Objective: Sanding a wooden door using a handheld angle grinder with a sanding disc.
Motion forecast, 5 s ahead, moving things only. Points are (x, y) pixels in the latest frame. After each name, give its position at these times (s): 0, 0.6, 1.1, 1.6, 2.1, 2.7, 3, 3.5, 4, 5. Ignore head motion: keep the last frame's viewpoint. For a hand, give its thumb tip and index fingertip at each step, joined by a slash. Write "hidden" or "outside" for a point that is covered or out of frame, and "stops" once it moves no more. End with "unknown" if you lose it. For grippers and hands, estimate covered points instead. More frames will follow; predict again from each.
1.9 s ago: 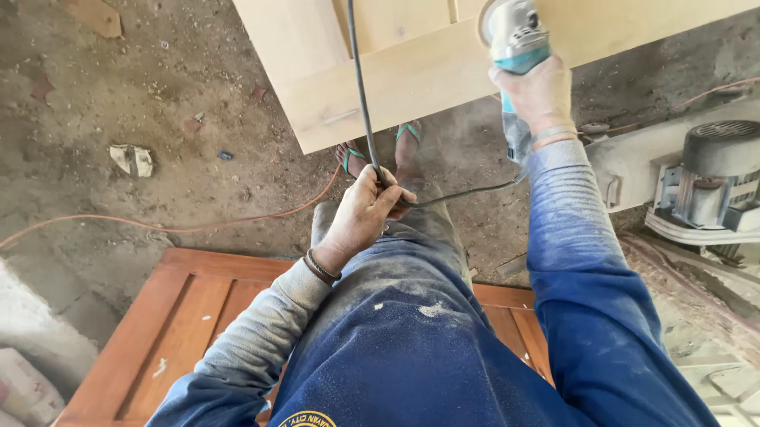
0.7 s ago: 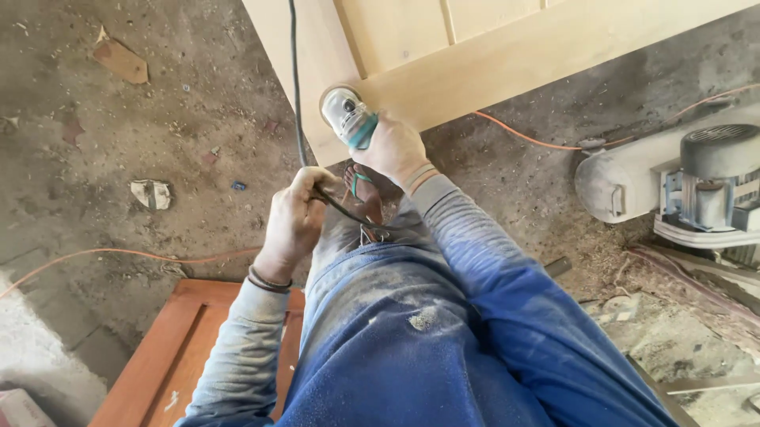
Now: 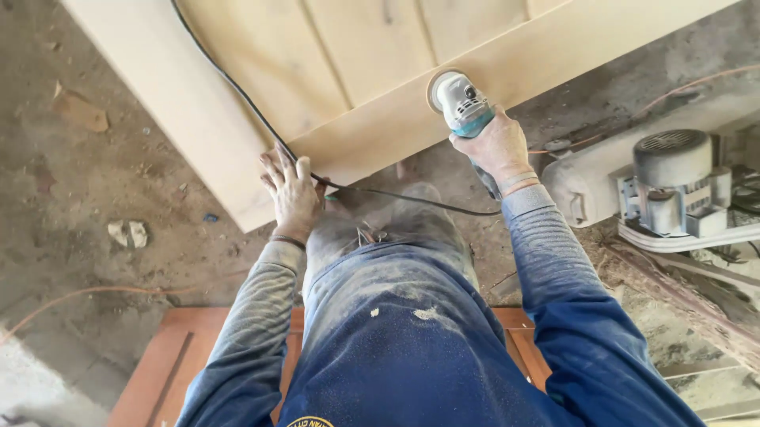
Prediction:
teal and silver angle grinder: (469, 116) (640, 23) (567, 51) (434, 108) (406, 141) (585, 70) (674, 43) (542, 102) (430, 147) (648, 74)
black power cord: (303, 168) (349, 133) (343, 143) (293, 178) (295, 179) (391, 126) (387, 126) (352, 156) (318, 173) (402, 128)
left hand: (328, 179)/(307, 162) (379, 154)/(362, 138) (373, 156)/(354, 148) (323, 181)/(304, 178) (324, 182)/(305, 172) (416, 142)/(402, 126) (407, 146)/(397, 131) (385, 159)/(361, 164) (354, 178)/(330, 169) (431, 147)/(411, 130)
right hand: (453, 136)/(485, 117) (616, 24)/(627, 31) (543, 64)/(555, 58) (417, 128)/(447, 109) (404, 166)/(429, 142) (561, 86)/(592, 71) (648, 40)/(654, 46) (520, 111)/(544, 105) (422, 168)/(451, 149) (625, 77)/(646, 78)

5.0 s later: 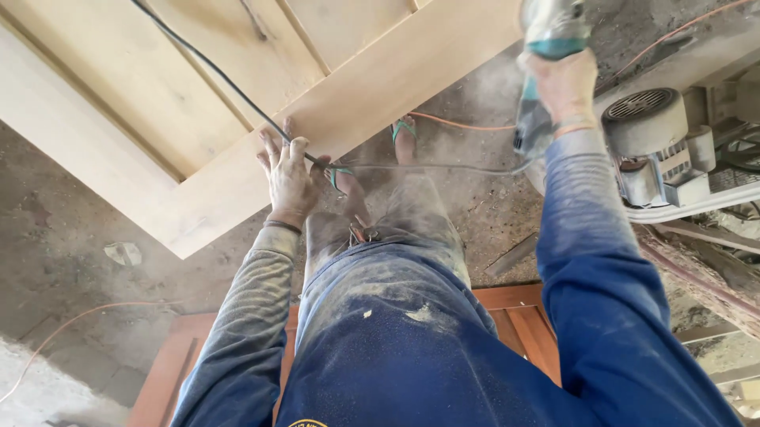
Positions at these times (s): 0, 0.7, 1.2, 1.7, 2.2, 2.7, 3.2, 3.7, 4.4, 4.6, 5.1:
teal and silver angle grinder: (553, 50) (460, 110) (391, 154) (305, 189) (335, 135) outside outside outside outside outside (466, 16)
black power cord: (294, 145) (271, 160) (225, 200) (199, 210) (236, 185) (372, 65) outside outside outside (428, 9) (330, 89)
left hand: (329, 160)/(307, 145) (308, 174)/(289, 161) (266, 207)/(239, 193) (244, 217)/(206, 203) (273, 198)/(242, 179) (405, 78)/(391, 58) outside outside outside (465, 22)/outside (363, 79)/(335, 82)
right hand: (527, 57)/(555, 53) (436, 123)/(470, 116) (373, 168)/(405, 159) (304, 217)/(329, 190) (335, 160)/(359, 134) (542, 8)/outside outside outside outside outside (465, 51)/(493, 18)

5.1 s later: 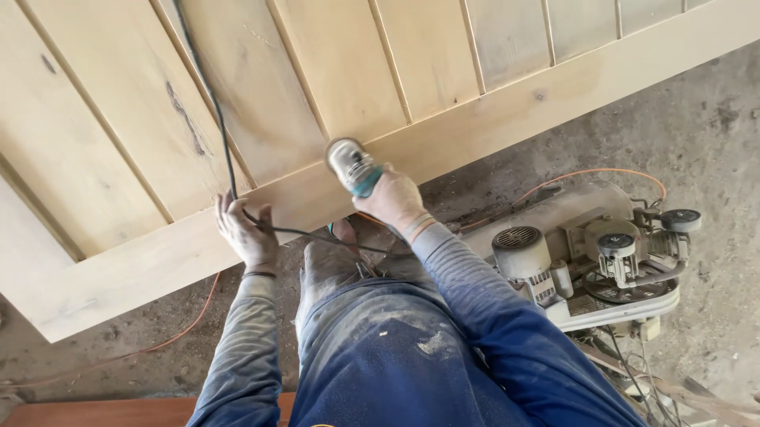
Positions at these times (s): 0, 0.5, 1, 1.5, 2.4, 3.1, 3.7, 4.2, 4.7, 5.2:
teal and silver angle grinder: (359, 173) (453, 159) (530, 125) (608, 105) (430, 181) (580, 139) (546, 140) (433, 188) (412, 170) (571, 97)
black power cord: (240, 208) (345, 168) (383, 144) (383, 141) (329, 177) (379, 149) (384, 146) (329, 176) (313, 188) (471, 76)
left hand: (271, 204)/(247, 201) (366, 167)/(357, 155) (407, 147)/(390, 129) (405, 145)/(388, 126) (356, 181)/(337, 163) (404, 146)/(384, 131) (407, 144)/(385, 130) (356, 187)/(335, 168) (332, 194)/(317, 183) (490, 72)/(472, 80)
right hand: (355, 198)/(380, 177) (449, 181)/(472, 163) (517, 141)/(539, 136) (590, 101)/(595, 116) (427, 201)/(453, 183) (563, 139)/(574, 149) (528, 147)/(552, 149) (426, 210)/(453, 196) (413, 191)/(434, 177) (559, 114)/(581, 110)

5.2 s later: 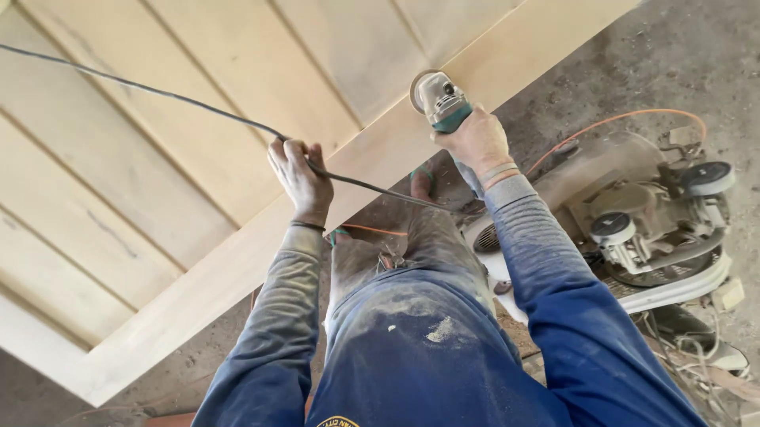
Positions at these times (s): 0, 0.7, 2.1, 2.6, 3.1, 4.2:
teal and silver angle grinder: (448, 111) outside (429, 146) (549, 62) outside (408, 184)
black power cord: (294, 147) (421, 104) (333, 192) (408, 124) (419, 107) (334, 191)
left hand: (313, 137)/(302, 148) (445, 124)/(433, 95) (362, 201)/(341, 184) (435, 130)/(418, 116) (444, 109)/(428, 100) (368, 196)/(337, 182)
right hand: (435, 136)/(469, 119) (605, 0)/outside (432, 168)/(453, 144) (535, 88)/(571, 67) (643, 7)/(661, 7) (416, 205)/(435, 177)

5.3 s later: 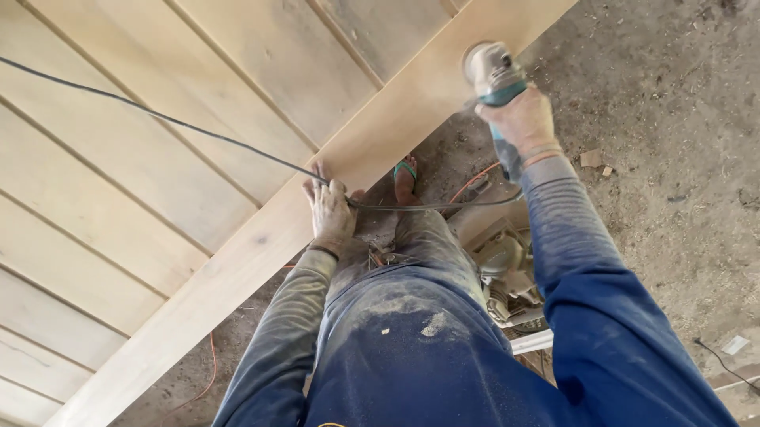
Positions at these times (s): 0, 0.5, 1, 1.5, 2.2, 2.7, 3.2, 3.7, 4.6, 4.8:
teal and silver angle grinder: (500, 89) (525, 68) (416, 172) (325, 228) (510, 46) outside outside (464, 58) (359, 167) (408, 112)
black power cord: (331, 186) (326, 185) (301, 217) (260, 253) (365, 144) (381, 121) (376, 127) (340, 197) (307, 220) (342, 189)
left hand: (363, 190)/(343, 193) (357, 190)/(338, 192) (332, 218)/(314, 211) (287, 252)/(267, 244) (398, 146)/(379, 143) (413, 118)/(390, 118) (406, 125)/(385, 122) (366, 192)/(351, 190) (333, 212)/(318, 210) (370, 187)/(351, 180)
right hand: (479, 107)/(511, 95) (504, 88)/(540, 64) (410, 197)/(439, 171) (339, 251)/(349, 221) (500, 76)/(531, 51) outside outside (448, 84)/(475, 67) (378, 185)/(385, 153) (419, 138)/(436, 101)

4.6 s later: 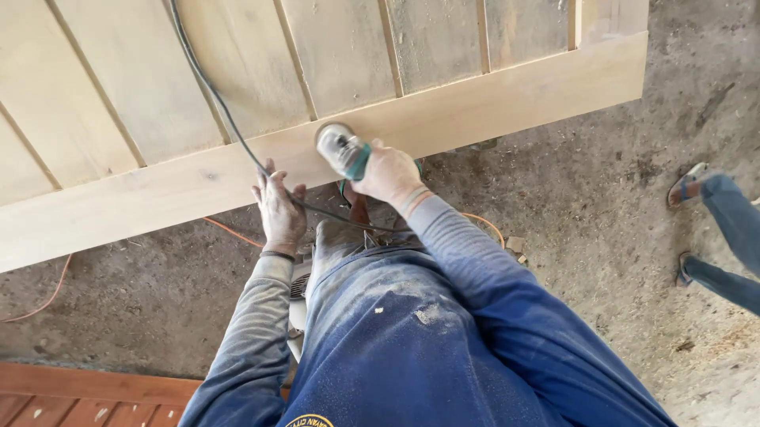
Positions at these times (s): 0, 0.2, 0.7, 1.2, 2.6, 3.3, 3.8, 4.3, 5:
teal and silver angle grinder: (348, 155) (414, 130) (500, 113) (591, 91) (464, 125) (644, 73) (611, 114) (626, 101) (500, 121)
black power cord: (272, 179) (321, 167) (387, 129) (393, 118) (365, 142) (407, 109) (399, 116) (393, 123) (368, 148)
left hand: (302, 184)/(287, 175) (348, 178)/(332, 164) (411, 146)/(394, 131) (420, 135)/(402, 125) (391, 159)/(376, 138) (434, 122)/(414, 107) (423, 131)/(407, 121) (417, 137)/(397, 99) (398, 160)/(379, 150)
right hand: (357, 179)/(377, 155) (413, 157)/(440, 134) (487, 137)/(519, 124) (573, 101)/(588, 99) (468, 148)/(491, 130) (626, 75)/(648, 85) (592, 120)/(612, 129) (611, 105)/(624, 111) (486, 146)/(519, 138)

